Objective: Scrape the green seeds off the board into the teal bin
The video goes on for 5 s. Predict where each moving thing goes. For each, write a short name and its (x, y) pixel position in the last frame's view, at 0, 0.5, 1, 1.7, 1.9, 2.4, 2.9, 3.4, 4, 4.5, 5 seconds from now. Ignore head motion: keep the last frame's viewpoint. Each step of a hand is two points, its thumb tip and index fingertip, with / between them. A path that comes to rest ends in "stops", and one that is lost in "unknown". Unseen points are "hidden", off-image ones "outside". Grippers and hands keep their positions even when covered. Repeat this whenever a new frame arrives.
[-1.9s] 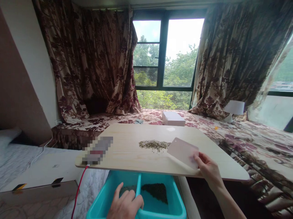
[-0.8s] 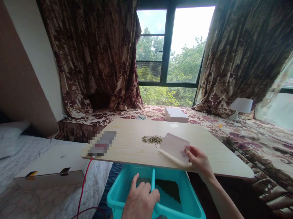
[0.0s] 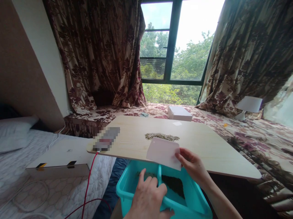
translucent white plastic scraper: (163, 153) (184, 143) (181, 142) (182, 145) (181, 146) (177, 147) (177, 143) (173, 141) (166, 148) (184, 141) (177, 143)
teal two-compartment bin: (160, 192) (144, 190) (143, 189) (142, 186) (142, 186) (142, 187) (141, 186) (140, 184) (139, 182) (152, 187) (155, 191)
left hand: (173, 212)/(161, 195) (149, 202)/(145, 197) (147, 201)/(144, 196) (146, 201)/(142, 193) (146, 200)/(142, 192) (146, 202)/(143, 193) (150, 201)/(142, 192) (144, 200)/(140, 191) (149, 194)/(138, 190) (155, 194)/(151, 197) (165, 213)/(153, 200)
right hand: (176, 153)/(173, 151) (195, 142)/(193, 141) (191, 141)/(189, 139) (193, 144)/(190, 141) (192, 145)/(190, 143) (187, 146)/(185, 145) (188, 144)/(186, 143) (182, 141)/(180, 140) (176, 146)/(174, 147) (194, 141)/(192, 141) (188, 143)/(186, 142)

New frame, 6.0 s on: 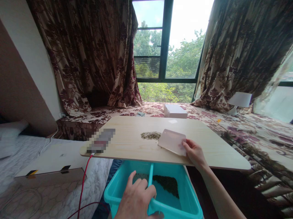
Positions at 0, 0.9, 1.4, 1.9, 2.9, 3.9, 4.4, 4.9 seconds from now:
translucent white plastic scraper: (172, 142) (174, 140) (171, 139) (169, 139) (186, 140) (181, 144) (177, 145) (179, 149)
teal two-compartment bin: (151, 190) (150, 190) (148, 189) (141, 188) (149, 190) (150, 192) (150, 192) (152, 191)
left hand: (162, 217)/(151, 198) (161, 216)/(151, 198) (158, 213)/(149, 197) (144, 201)/(141, 195) (160, 214)/(150, 199) (159, 215)/(151, 200) (159, 215)/(151, 201) (163, 213)/(154, 198)
right hand: (182, 141)/(181, 140) (183, 139)/(182, 138) (181, 138)/(179, 137) (179, 138)/(177, 138) (195, 141)/(194, 139) (192, 144)/(190, 142) (188, 145)/(186, 144) (188, 153)/(187, 150)

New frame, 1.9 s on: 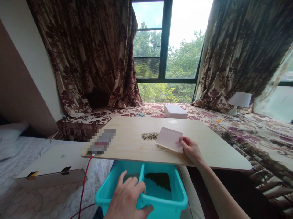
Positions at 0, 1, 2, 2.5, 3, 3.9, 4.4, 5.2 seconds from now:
translucent white plastic scraper: (170, 139) (187, 141) (182, 145) (178, 146) (179, 150) (181, 147) (178, 157) (173, 147)
teal two-compartment bin: (141, 189) (150, 192) (151, 193) (151, 193) (153, 192) (143, 188) (140, 189) (140, 188)
left hand: (145, 202)/(142, 196) (161, 215)/(151, 200) (160, 217)/(152, 202) (160, 217)/(151, 202) (164, 214)/(155, 199) (148, 201)/(142, 196) (145, 203)/(141, 193) (145, 205)/(141, 194)
right hand: (180, 139)/(178, 139) (196, 141)/(194, 139) (192, 145)/(190, 143) (189, 146)/(187, 144) (189, 153)/(188, 151) (192, 149)/(190, 148) (189, 154)/(187, 155) (182, 145)/(181, 146)

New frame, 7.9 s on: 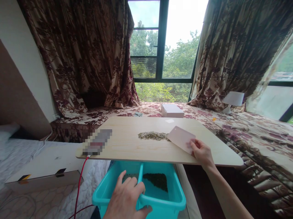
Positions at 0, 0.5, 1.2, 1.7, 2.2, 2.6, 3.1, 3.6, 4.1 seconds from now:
translucent white plastic scraper: (181, 139) (184, 141) (183, 146) (184, 147) (180, 144) (179, 145) (178, 143) (173, 146) (176, 148)
right hand: (190, 140)/(189, 139) (192, 143)/(192, 141) (191, 147)/(190, 145) (194, 149)/(193, 147) (189, 145)/(188, 143) (189, 145)/(188, 144) (188, 144)/(187, 142) (184, 145)/(183, 145) (187, 149)/(185, 148)

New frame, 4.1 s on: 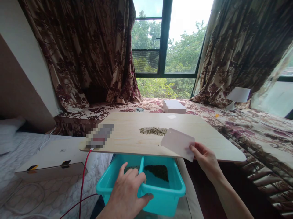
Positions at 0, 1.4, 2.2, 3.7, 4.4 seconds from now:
translucent white plastic scraper: (178, 144) (178, 137) (187, 136) (185, 146) (174, 150)
teal two-compartment bin: (141, 182) (163, 184) (153, 184) (139, 182) (139, 182)
left hand: (147, 192)/(144, 187) (173, 205)/(164, 188) (162, 204)/(153, 190) (144, 193)/(141, 186) (143, 194)/(141, 187)
right hand: (189, 145)/(187, 143) (187, 137)/(186, 137) (197, 137)/(195, 136) (196, 146)/(194, 144) (185, 148)/(183, 147)

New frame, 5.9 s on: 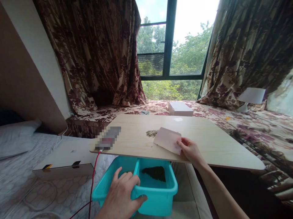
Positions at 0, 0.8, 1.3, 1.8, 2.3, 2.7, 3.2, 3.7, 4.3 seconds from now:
translucent white plastic scraper: (168, 141) (190, 137) (190, 139) (188, 139) (187, 140) (187, 140) (190, 139) stops
teal two-compartment bin: (136, 184) (151, 186) (150, 187) stops
left hand: (140, 194)/(138, 189) (156, 200)/(153, 192) (154, 201)/(151, 193) stops
right hand: (177, 140)/(176, 140) (200, 138)/(198, 136) (201, 139)/(199, 137) (200, 139)/(197, 138) (199, 140)/(196, 138) (198, 139)/(195, 137) (201, 139)/(198, 137) stops

